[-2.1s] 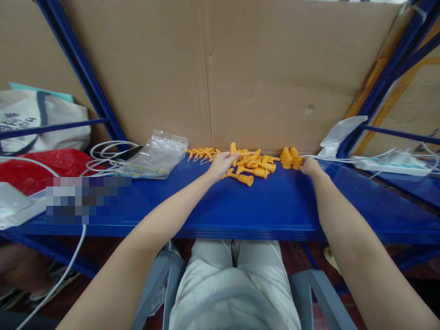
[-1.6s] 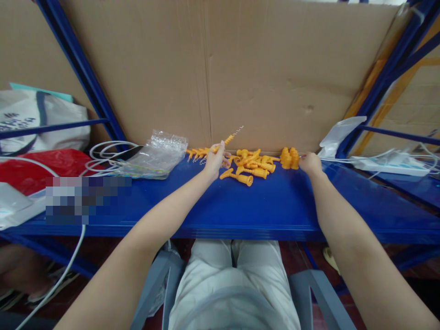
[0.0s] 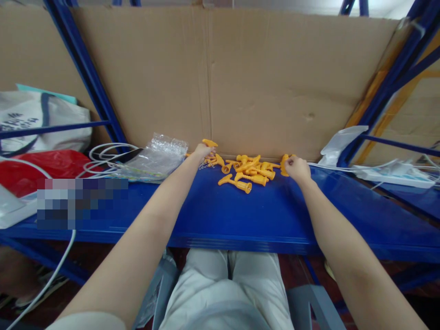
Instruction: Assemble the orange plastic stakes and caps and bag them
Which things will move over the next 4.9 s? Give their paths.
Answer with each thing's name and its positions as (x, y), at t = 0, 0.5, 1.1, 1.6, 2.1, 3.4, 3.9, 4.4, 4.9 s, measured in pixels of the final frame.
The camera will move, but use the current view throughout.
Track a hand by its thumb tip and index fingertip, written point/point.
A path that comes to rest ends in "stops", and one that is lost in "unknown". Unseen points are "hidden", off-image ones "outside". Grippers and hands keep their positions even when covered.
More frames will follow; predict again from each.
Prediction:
orange T-handle screw stake: (209, 145) (211, 148) hidden hidden (220, 163) hidden hidden hidden hidden
orange T-handle screw stake: (219, 159) (219, 159) (219, 159) (222, 150) (226, 138) (228, 154) (228, 162) stops
orange plastic cap: (225, 169) (225, 169) (225, 169) (225, 168) (224, 152) (247, 165) (245, 167) stops
left hand: (215, 148)/(215, 148) (216, 153)/(214, 148) (216, 152)/(219, 148) (231, 164)/(231, 165) (224, 145)/(228, 142) (226, 160)/(235, 148) (226, 166)/(226, 145) (229, 168)/(226, 156) (229, 169)/(227, 159)
right hand: (287, 162)/(284, 164) (285, 163)/(282, 166) (283, 164)/(280, 167) (281, 165)/(278, 168) (265, 155)/(263, 159) (246, 161)/(246, 162) (238, 169)/(238, 171) (243, 171)/(241, 166) (246, 171)/(241, 166)

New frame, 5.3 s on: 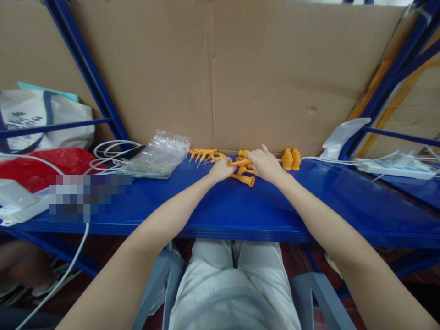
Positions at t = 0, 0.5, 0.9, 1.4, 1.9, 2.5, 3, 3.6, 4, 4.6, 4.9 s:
orange plastic cap: (245, 162) (247, 165) (245, 164) (246, 164) (246, 165) (266, 158) (285, 165) stops
left hand: (234, 167)/(234, 167) (231, 165)/(229, 156) (232, 165)/(230, 157) (234, 168)/(233, 167) (231, 168)/(230, 164) (229, 168)/(226, 164) (232, 169)/(227, 165) (231, 169)/(228, 164) (231, 168)/(229, 161) (237, 168)/(239, 154) (236, 165)/(240, 152)
right hand: (251, 162)/(244, 161) (246, 167)/(243, 164) (248, 165)/(243, 163) (250, 163)/(243, 162) (245, 168)/(241, 165) (263, 158)/(260, 153) (280, 158)/(281, 154) (287, 161)/(285, 158) (289, 153)/(285, 152) (245, 166)/(244, 165) (245, 169)/(241, 165)

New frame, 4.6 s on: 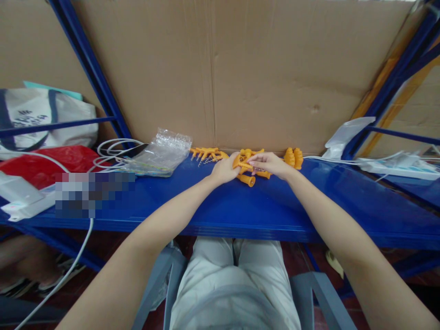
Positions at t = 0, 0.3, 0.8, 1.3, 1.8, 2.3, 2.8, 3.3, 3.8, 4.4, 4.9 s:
orange T-handle screw stake: (240, 163) (240, 160) (249, 149) (246, 149) (245, 150) (247, 149) (252, 151) (247, 153) (234, 152) (221, 150) (214, 152)
left hand: (239, 167)/(240, 153) (237, 164)/(242, 151) (248, 166)/(247, 170) (252, 173)/(253, 175) (255, 173)/(253, 178) (256, 172)/(254, 176) (249, 167)/(248, 170) (243, 161)/(245, 163) unknown
right hand: (246, 165)/(246, 164) (247, 168)/(243, 164) (248, 158)/(249, 154) (244, 160)/(244, 157) (246, 156)/(242, 154) (246, 155)/(244, 154) (245, 155)/(245, 154) (249, 158)/(245, 151) (247, 176)/(240, 161) stops

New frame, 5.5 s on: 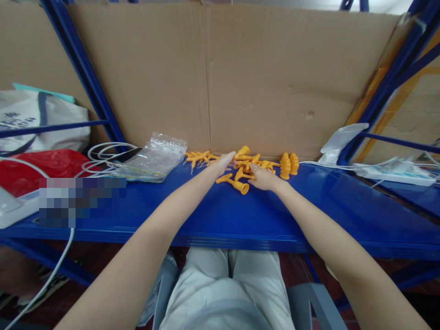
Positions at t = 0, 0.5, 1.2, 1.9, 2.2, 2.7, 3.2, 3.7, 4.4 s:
orange T-handle screw stake: (232, 157) (226, 160) (230, 159) (230, 162) (232, 164) (235, 161) (239, 168) (242, 166) (242, 172)
orange plastic cap: (243, 151) (239, 159) (247, 160) (246, 166) (246, 167) (253, 169) (252, 172) stops
left hand: (235, 153)/(238, 158) (226, 162)/(229, 163) (228, 163)/(232, 162) (229, 170)/(232, 167) (233, 169)/(233, 168) (239, 168)/(237, 167) (238, 171)/(236, 170) (242, 171)/(241, 171) (240, 173)/(239, 174)
right hand: (248, 179)/(246, 165) (252, 150)/(250, 147) (251, 149)/(254, 164) (245, 164)/(248, 165) (249, 162)/(250, 166) (246, 164)/(249, 172) (245, 169)/(255, 178) (249, 183)/(257, 187) (244, 185)/(257, 186)

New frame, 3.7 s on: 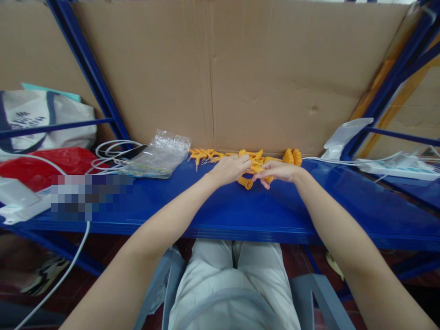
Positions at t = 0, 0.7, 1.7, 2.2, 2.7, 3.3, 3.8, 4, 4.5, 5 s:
left hand: (245, 167)/(244, 167) (243, 168)/(243, 170) (248, 170)/(249, 169) (249, 175)/(242, 180) (247, 169)/(246, 168) (247, 169)/(245, 170) (245, 170)/(242, 173) (246, 169)/(247, 168) (246, 168)/(247, 168) (248, 174)/(240, 179)
right hand: (253, 178)/(261, 182) (248, 180)/(261, 181) (252, 168)/(256, 168) (251, 168)/(251, 171) (252, 169)/(254, 169) (252, 167)/(256, 167) (252, 168)/(254, 169) (252, 170)/(253, 169) (249, 165)/(254, 167) (249, 168)/(249, 170)

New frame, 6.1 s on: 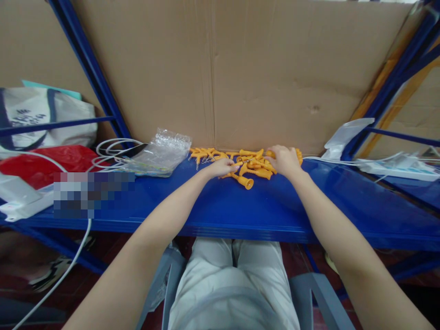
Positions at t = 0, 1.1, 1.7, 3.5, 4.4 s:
orange T-handle screw stake: (234, 166) (228, 156) (217, 151) hidden hidden
orange plastic cap: (270, 154) (299, 167) stops
orange screw stake with cap: hidden hidden hidden (260, 153) (243, 140)
left hand: (238, 167)/(233, 172) (232, 160)/(231, 162) (211, 153)/(219, 152) (259, 160)/(261, 156) (244, 140)/(247, 140)
right hand: (267, 156)/(266, 152) (300, 159)/(299, 159) (261, 160)/(258, 160) (255, 172)/(251, 173) (258, 162)/(254, 155)

